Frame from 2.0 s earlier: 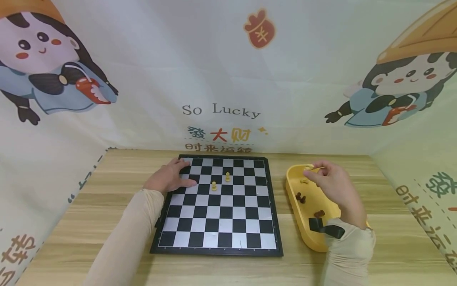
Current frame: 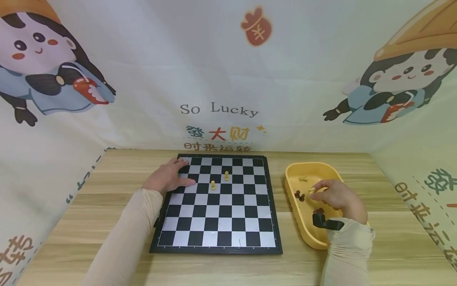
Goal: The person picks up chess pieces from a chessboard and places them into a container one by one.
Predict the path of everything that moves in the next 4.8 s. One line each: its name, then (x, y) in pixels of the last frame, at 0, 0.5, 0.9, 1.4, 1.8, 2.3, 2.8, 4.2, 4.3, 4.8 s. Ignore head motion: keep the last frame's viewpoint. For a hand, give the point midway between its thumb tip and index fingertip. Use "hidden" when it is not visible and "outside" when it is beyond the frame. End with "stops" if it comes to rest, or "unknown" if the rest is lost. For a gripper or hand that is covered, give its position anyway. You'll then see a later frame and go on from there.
cream chess piece: (311, 190) (311, 190) (304, 208) stops
right hand: (300, 191) (299, 191) (298, 190) (295, 185) (289, 180) (271, 172) (249, 175) (224, 172) (223, 172) (220, 174)

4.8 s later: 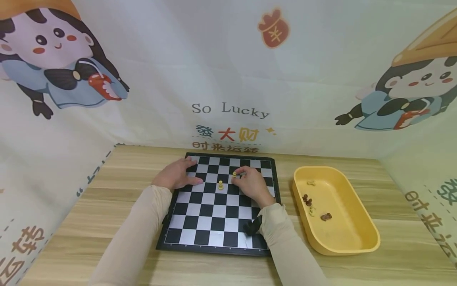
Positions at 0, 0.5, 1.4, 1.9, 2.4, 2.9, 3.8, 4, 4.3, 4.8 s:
cream chess piece: (234, 176) (234, 175) (236, 174) (240, 171) (244, 168) (256, 166) (277, 165) (287, 163) (308, 160) (326, 163)
right hand: (228, 174) (228, 175) (228, 174) (232, 170) (236, 168) (246, 165) (266, 166) (275, 165) (293, 163) (310, 164)

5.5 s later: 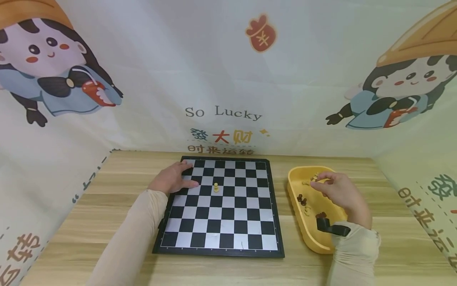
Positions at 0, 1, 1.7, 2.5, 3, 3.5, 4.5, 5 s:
cream chess piece: (314, 178) (314, 191) (313, 194) (312, 195) (312, 196) (310, 203) stops
right hand: (300, 181) (299, 193) (300, 195) (300, 196) (301, 196) (300, 196) (293, 187) (274, 183)

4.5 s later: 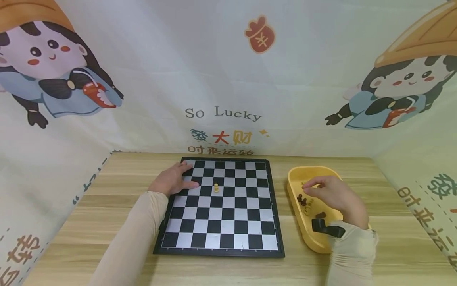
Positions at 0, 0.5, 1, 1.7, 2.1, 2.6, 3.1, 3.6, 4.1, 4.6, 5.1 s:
cream chess pawn: (216, 188) (216, 188) (216, 188) (216, 188) (216, 188) (216, 188) (216, 188) (217, 187) (217, 187) (218, 185) (223, 181)
right hand: (293, 187) (274, 183) (261, 179) (239, 180) (226, 185) (216, 187) (210, 186) (211, 187) (211, 187) (212, 186) (217, 182)

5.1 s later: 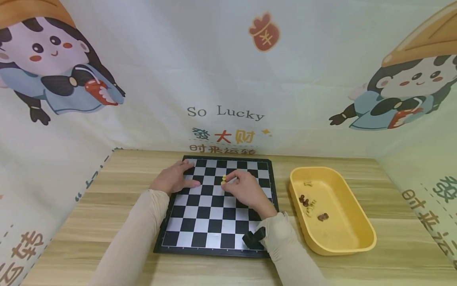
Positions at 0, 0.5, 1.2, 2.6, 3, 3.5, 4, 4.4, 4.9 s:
cream chess pawn: (224, 180) (244, 170) (266, 165) (328, 162) (331, 167) (326, 176) (320, 188) (319, 195) (319, 200)
right hand: (219, 181) (236, 172) (257, 168) (313, 164) (315, 169) (311, 177) (308, 189) (307, 195) (308, 198)

